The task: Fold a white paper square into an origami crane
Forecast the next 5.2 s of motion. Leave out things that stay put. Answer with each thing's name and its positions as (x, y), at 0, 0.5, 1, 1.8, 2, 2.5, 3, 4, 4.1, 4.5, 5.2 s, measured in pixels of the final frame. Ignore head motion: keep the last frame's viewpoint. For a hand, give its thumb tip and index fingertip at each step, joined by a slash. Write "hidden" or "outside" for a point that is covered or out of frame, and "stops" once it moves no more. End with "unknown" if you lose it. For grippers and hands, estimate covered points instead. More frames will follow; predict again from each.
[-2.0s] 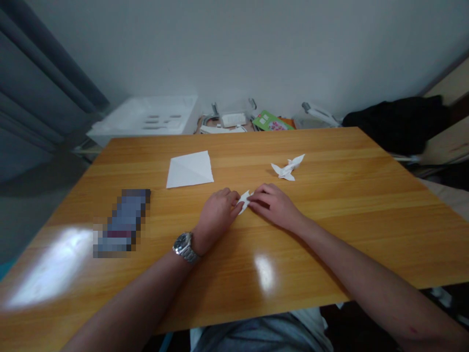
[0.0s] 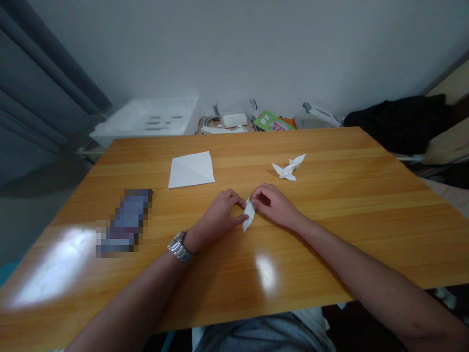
left hand: (246, 216)/(246, 209) (247, 213)/(246, 207) (247, 213)/(246, 206) (245, 205)/(243, 207) (244, 204)/(243, 206) (244, 206)/(244, 208) (246, 209)/(247, 208) (238, 215)/(246, 210) (240, 215)/(246, 211) (248, 209)/(250, 209) (239, 202)/(240, 200)
right hand: (253, 201)/(253, 202) (252, 206)/(250, 199) (251, 205)/(254, 205) (252, 207)/(252, 204) (251, 207)/(251, 205) (251, 207)/(251, 205) (252, 207)/(252, 208) (256, 209)/(251, 210) (255, 206)/(253, 207) (249, 208)/(257, 203) (250, 210)/(248, 202)

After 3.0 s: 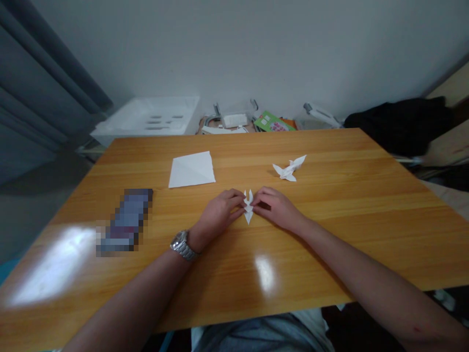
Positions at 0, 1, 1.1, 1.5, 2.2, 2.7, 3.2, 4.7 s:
left hand: (247, 209)/(247, 209) (239, 215)/(247, 210) (240, 215)/(246, 211) (248, 210)/(250, 210) (239, 202)/(241, 201) (247, 204)/(249, 200) (248, 206)/(248, 203) (252, 203)/(250, 201)

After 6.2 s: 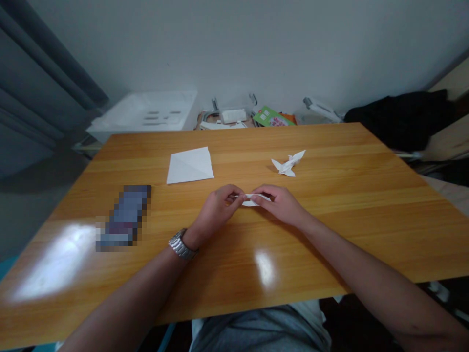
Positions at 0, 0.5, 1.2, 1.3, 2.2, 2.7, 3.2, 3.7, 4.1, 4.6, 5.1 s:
white origami crane: (253, 200) (249, 203) (248, 196) (250, 191) (251, 197) (258, 202) (258, 207) (261, 205) stops
left hand: (246, 197)/(244, 199) (242, 199)/(242, 201) (243, 193)/(241, 191) (239, 187)/(235, 182) (243, 193)/(241, 192) (244, 196)/(244, 193) (246, 201)/(246, 196) (247, 200)/(246, 198) (247, 199)/(244, 197) (248, 198)/(246, 195) (251, 199)/(247, 198)

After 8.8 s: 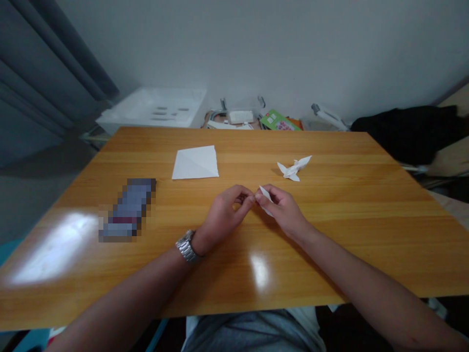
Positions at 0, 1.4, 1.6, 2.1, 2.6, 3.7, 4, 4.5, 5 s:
white origami crane: (266, 199) (251, 193) (253, 193) (253, 196) (252, 194) (256, 205) (266, 184) (275, 176) (275, 176)
left hand: (254, 199)/(253, 200) (235, 180)/(239, 185) (241, 184)/(249, 187) (249, 192)/(245, 199) (245, 190)/(241, 197) (244, 189)/(244, 190) (240, 189)/(239, 190) (241, 192)/(240, 196) (240, 192)/(239, 197)
right hand: (256, 196)/(256, 199) (257, 195)/(259, 200) (258, 194)/(259, 200) (259, 194)/(259, 199) (261, 192)/(262, 198) (261, 200)/(259, 199) (275, 183)/(274, 183) (282, 176)/(281, 179) (284, 173)/(287, 166)

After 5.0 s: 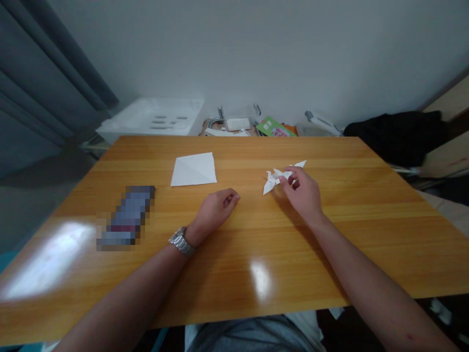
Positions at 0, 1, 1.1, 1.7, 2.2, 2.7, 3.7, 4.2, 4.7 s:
white origami crane: (272, 181) (272, 180) (272, 180) (272, 180) (272, 180) (272, 180) (272, 180) (272, 180) (282, 173)
white paper square: (194, 169) (194, 169) (194, 169) (195, 168) (199, 168) (195, 167) (233, 203) (241, 203) (246, 202)
left hand: (239, 197)/(238, 202) (240, 201)/(239, 205) (240, 201)/(239, 205) (210, 185)/(212, 178) (197, 184)/(197, 177) (191, 176)/(187, 176) (233, 223)/(233, 222) (241, 220)/(242, 208) (243, 209)/(240, 190)
right hand: (281, 178)/(283, 172) (250, 212)/(258, 217) (250, 212)/(258, 217) (250, 211)/(256, 216) (249, 212)/(256, 216) (249, 212)/(256, 215) (262, 193)/(262, 198) (250, 208)/(243, 193) (263, 194)/(261, 183)

